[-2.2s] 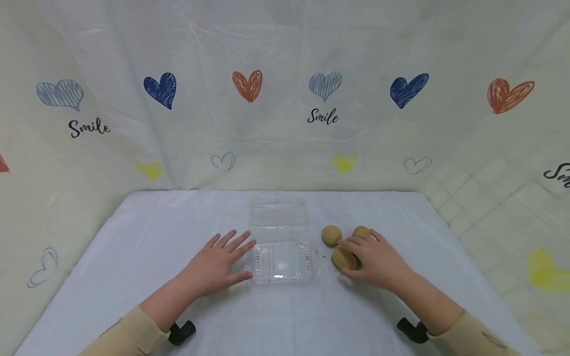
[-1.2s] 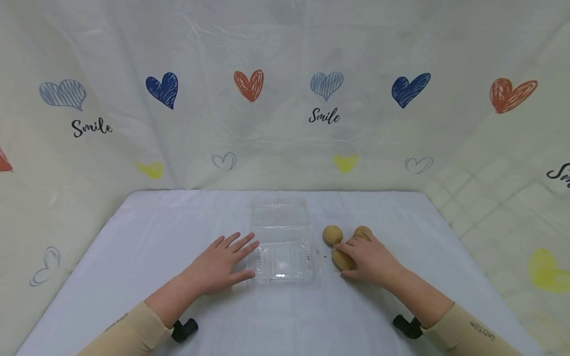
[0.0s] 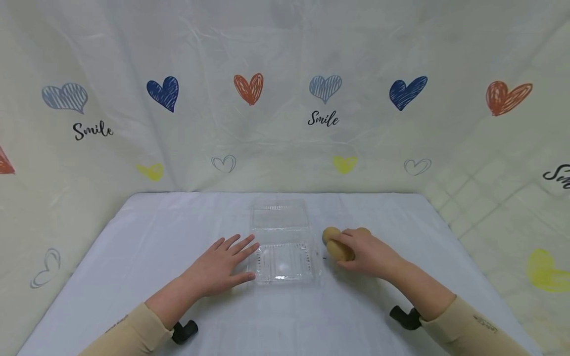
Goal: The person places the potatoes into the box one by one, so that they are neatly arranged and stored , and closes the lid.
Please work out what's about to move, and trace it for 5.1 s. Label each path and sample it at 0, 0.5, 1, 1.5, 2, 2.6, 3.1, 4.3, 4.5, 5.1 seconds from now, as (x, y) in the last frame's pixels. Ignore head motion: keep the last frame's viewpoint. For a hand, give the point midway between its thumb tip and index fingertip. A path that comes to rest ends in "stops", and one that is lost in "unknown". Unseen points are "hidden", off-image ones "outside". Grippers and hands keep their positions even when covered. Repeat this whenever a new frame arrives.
oval potato: (338, 250) (319, 244) (298, 254) (287, 263) (287, 264) (280, 266) (268, 268) stops
right hand: (343, 255) (322, 248) (302, 258) (292, 265) (296, 263) (290, 267) (278, 269) (301, 250) (318, 241) (336, 233)

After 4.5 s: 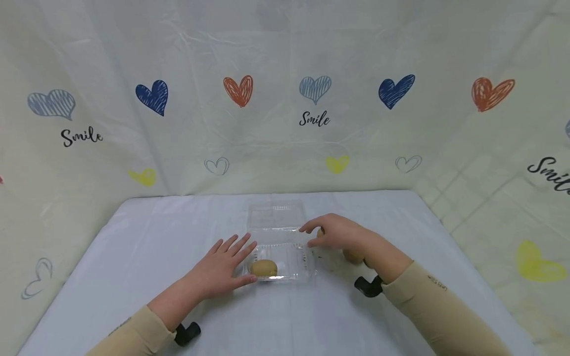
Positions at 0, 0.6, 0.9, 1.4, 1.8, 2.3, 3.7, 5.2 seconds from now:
round potato: (322, 234) (322, 234) (325, 235) (324, 235) (326, 229) (315, 227) (282, 251) (262, 251)
right hand: (312, 241) (330, 232) (331, 235) (329, 237) (331, 230) (320, 230) (289, 253) (270, 252)

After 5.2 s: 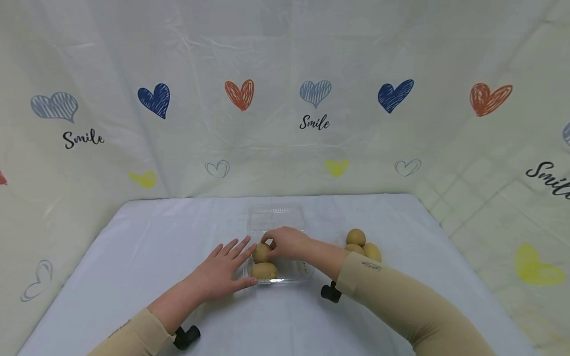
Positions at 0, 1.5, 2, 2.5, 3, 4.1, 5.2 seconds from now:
oval potato: (373, 253) (373, 253) (373, 253) (373, 253) (373, 253) (376, 253) (384, 237)
right hand: (271, 254) (299, 238) (334, 242) (365, 245) (379, 250) (381, 252) (387, 239)

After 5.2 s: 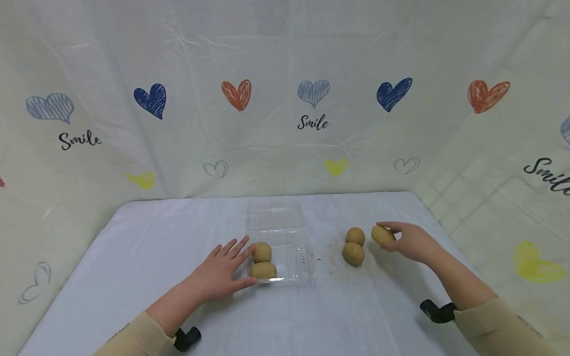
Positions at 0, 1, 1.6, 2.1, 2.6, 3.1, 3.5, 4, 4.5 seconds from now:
oval potato: (383, 236) (327, 240) (299, 251) (290, 267) stops
right hand: (387, 238) (330, 241) (303, 253) (295, 270) (298, 269) (299, 267) (299, 260) (312, 249) (351, 240)

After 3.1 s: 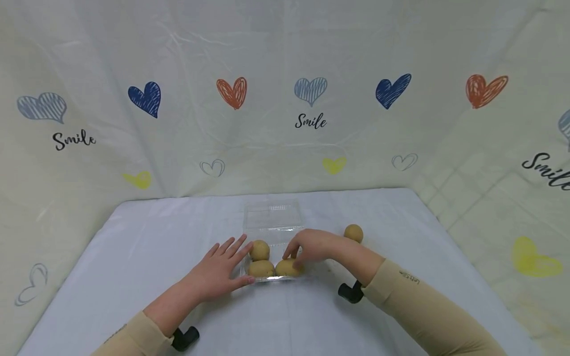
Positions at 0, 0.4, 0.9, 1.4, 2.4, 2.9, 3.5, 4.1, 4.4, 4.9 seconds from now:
round potato: (351, 252) (351, 252) (351, 252) (351, 252) (350, 251) (350, 251) (338, 240) (302, 237) (289, 243) (280, 246)
right hand: (297, 265) (297, 258) (310, 247) (349, 238) (357, 252) (356, 251) (342, 241) (306, 239) (293, 245) (283, 248)

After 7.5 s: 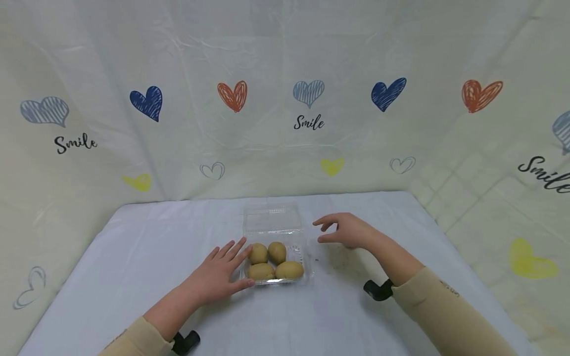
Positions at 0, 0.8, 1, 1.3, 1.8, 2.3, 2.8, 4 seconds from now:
small round potato: (352, 237) (352, 237) (352, 237) (352, 238) (352, 237) (345, 233) (320, 234) (296, 251)
right hand: (324, 234) (356, 232) (356, 234) (356, 237) (357, 238) (349, 233) (325, 235) (301, 254)

